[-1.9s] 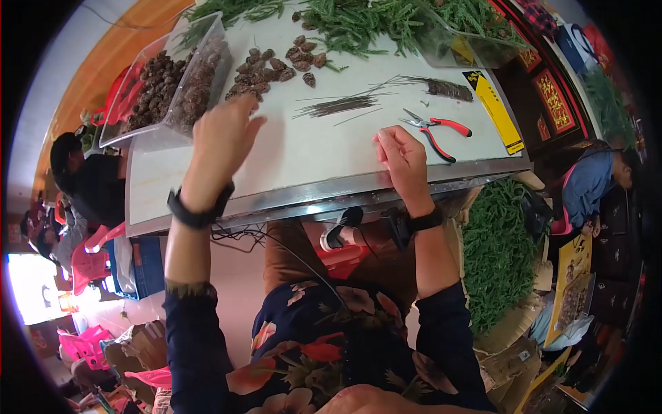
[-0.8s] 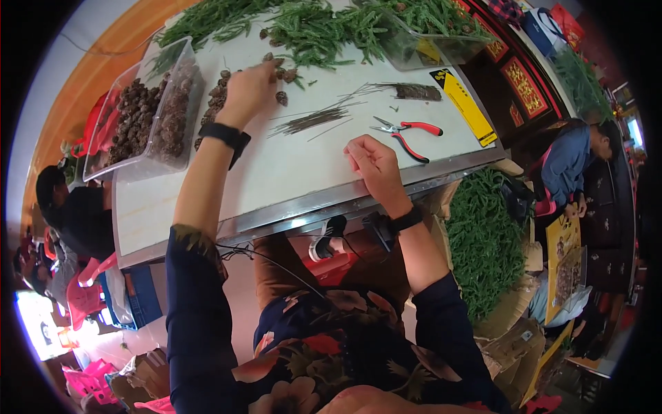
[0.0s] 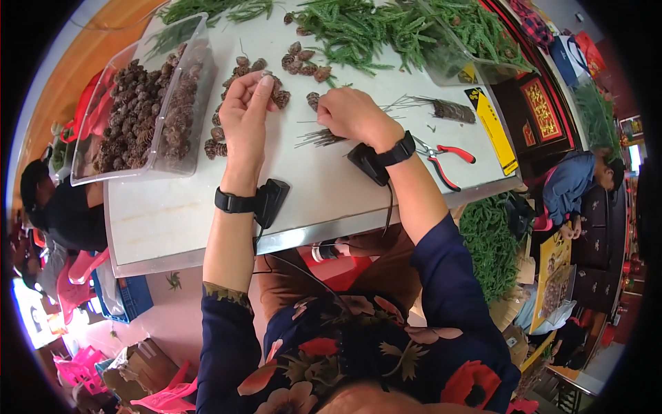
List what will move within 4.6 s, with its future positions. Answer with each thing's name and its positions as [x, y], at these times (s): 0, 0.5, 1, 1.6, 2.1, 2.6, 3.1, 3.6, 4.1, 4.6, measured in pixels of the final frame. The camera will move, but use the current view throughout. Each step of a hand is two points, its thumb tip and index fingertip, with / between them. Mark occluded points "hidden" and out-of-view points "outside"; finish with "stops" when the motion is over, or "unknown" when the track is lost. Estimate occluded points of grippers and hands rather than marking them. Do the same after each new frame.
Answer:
small brown pine cone: [266, 78] [273, 80] [278, 82] [285, 84] [297, 89] [284, 89] [277, 90] [277, 95] [277, 94] [289, 88]
thin dark wire: [307, 122] [307, 122] [311, 123] [311, 122] [307, 111] [303, 100] [300, 88] [299, 96] [298, 98] [300, 92]
right hand: [325, 114]/[328, 116] [335, 122]/[339, 123] [327, 122]/[328, 118] [323, 110]/[323, 108] [323, 95]/[307, 76] [316, 102]/[300, 78] [321, 92]/[319, 91] [314, 98]/[314, 94] stops

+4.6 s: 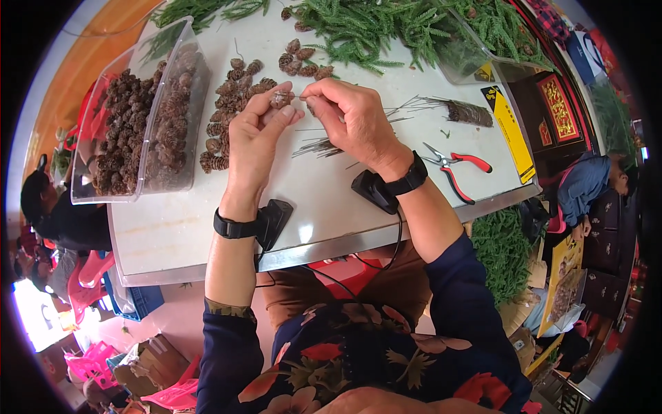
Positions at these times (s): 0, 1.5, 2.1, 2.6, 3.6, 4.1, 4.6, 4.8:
left hand: [296, 110]/[291, 87] [298, 113]/[282, 98] [297, 110]/[299, 95] [294, 110]/[294, 91] [292, 108]/[293, 83] [290, 106]/[292, 84] [285, 102]/[296, 89] [277, 98]/[295, 89]

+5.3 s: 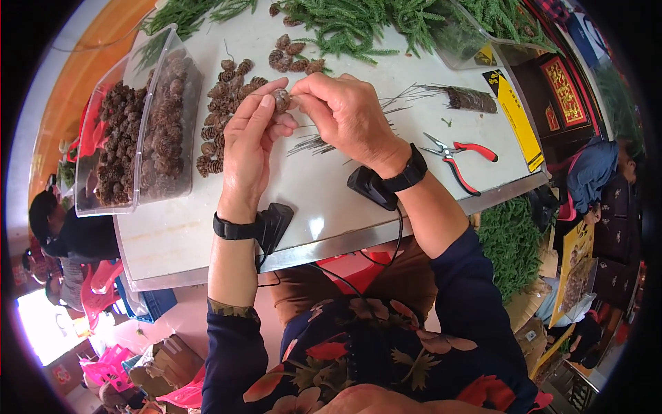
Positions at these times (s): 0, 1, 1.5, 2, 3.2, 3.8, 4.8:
small brown pine cone: [280, 100] [285, 101] [280, 103] [287, 118] [288, 116] [289, 121] hidden
thin dark wire: [292, 95] [295, 95] [291, 97] [291, 103] [279, 91] [295, 91] hidden
left hand: [264, 97]/[283, 84] [270, 98]/[288, 85] [262, 98]/[280, 88] [271, 104]/[287, 100] [289, 112]/[302, 122] [297, 119]/[300, 118] [251, 102]/[264, 106]
right hand: [306, 97]/[303, 96] [308, 93]/[302, 93] [300, 95]/[300, 93] [305, 99]/[302, 96] [301, 122]/[275, 96] [301, 122]/[286, 105] [283, 208]/[274, 207]

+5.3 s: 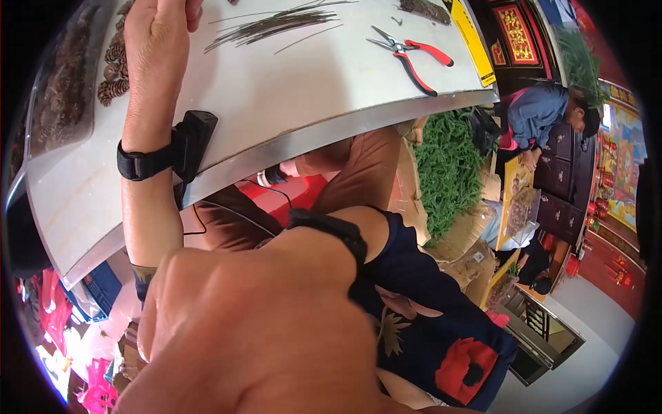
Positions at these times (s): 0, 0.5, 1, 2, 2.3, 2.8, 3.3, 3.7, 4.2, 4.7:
small brown pine cone: hidden hidden hidden hidden outside outside [211, 0] [217, 4] outside outside
right hand: [276, 248]/[260, 237] [319, 249]/[314, 234] [331, 236]/[336, 219] [231, 226]/[246, 214] outside outside outside outside outside outside

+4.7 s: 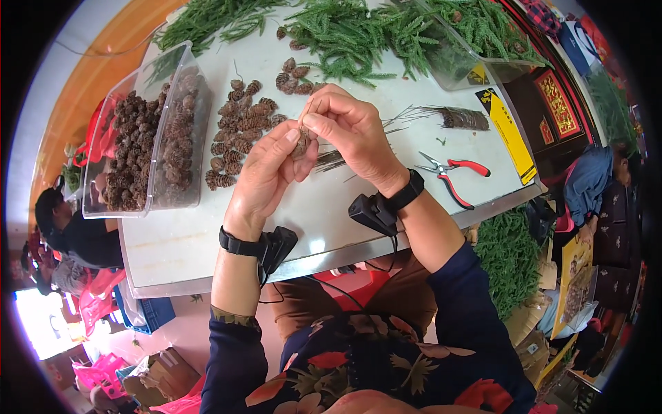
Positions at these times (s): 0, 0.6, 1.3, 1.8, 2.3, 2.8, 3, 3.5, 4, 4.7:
small brown pine cone: [300, 142] [296, 143] [297, 141] [295, 141] [292, 140] [291, 141] [293, 140] [289, 135] [289, 133] [295, 138]
thin dark wire: [307, 111] [304, 113] [306, 117] [302, 126] [296, 128] [297, 120] [295, 128] [299, 127] [297, 115] [305, 130]
left hand: [292, 123]/[312, 128] [289, 130]/[310, 135] [290, 131]/[305, 137] [295, 131]/[307, 138] [288, 130]/[298, 136] [288, 132]/[301, 132] [288, 133]/[300, 132] [292, 134]/[287, 121] [294, 135]/[278, 108] [301, 135]/[292, 111]
right hand: [310, 120]/[310, 128] [306, 123]/[306, 129] [312, 119]/[314, 124] [310, 125]/[308, 124] [311, 123]/[303, 120] [312, 125]/[305, 119] [309, 129]/[302, 124] [307, 127]/[306, 121] [315, 120]/[307, 113] [315, 129]/[308, 121]

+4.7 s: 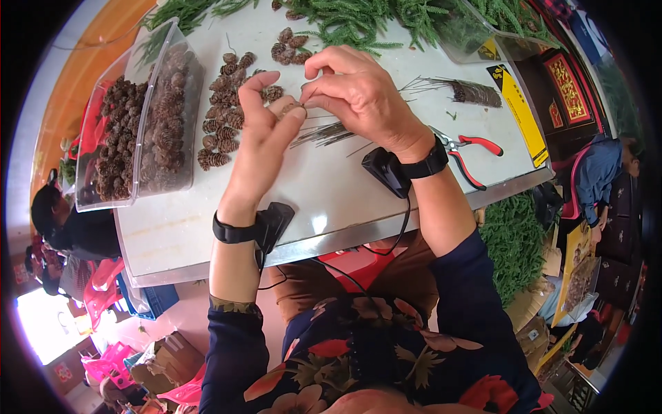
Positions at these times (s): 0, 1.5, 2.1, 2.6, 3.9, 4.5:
small brown pine cone: [292, 110] [287, 101] [301, 98] [390, 82] [364, 82] [334, 90]
thin dark wire: [303, 101] [283, 82] [291, 75] hidden [361, 57] [333, 70]
green fir sprig: hidden hidden hidden hidden [267, 83] [289, 69]
left hand: [298, 107]/[288, 82] [291, 100]/[276, 84] [302, 109]/[284, 86] [315, 57]/[314, 42] [234, 87]/[237, 68] [260, 78]/[264, 60]
right hand: [314, 100]/[306, 91] [302, 94]/[296, 93] [304, 82]/[299, 86] [387, 56]/[375, 70] [365, 52]/[355, 63] [341, 67]/[331, 76]

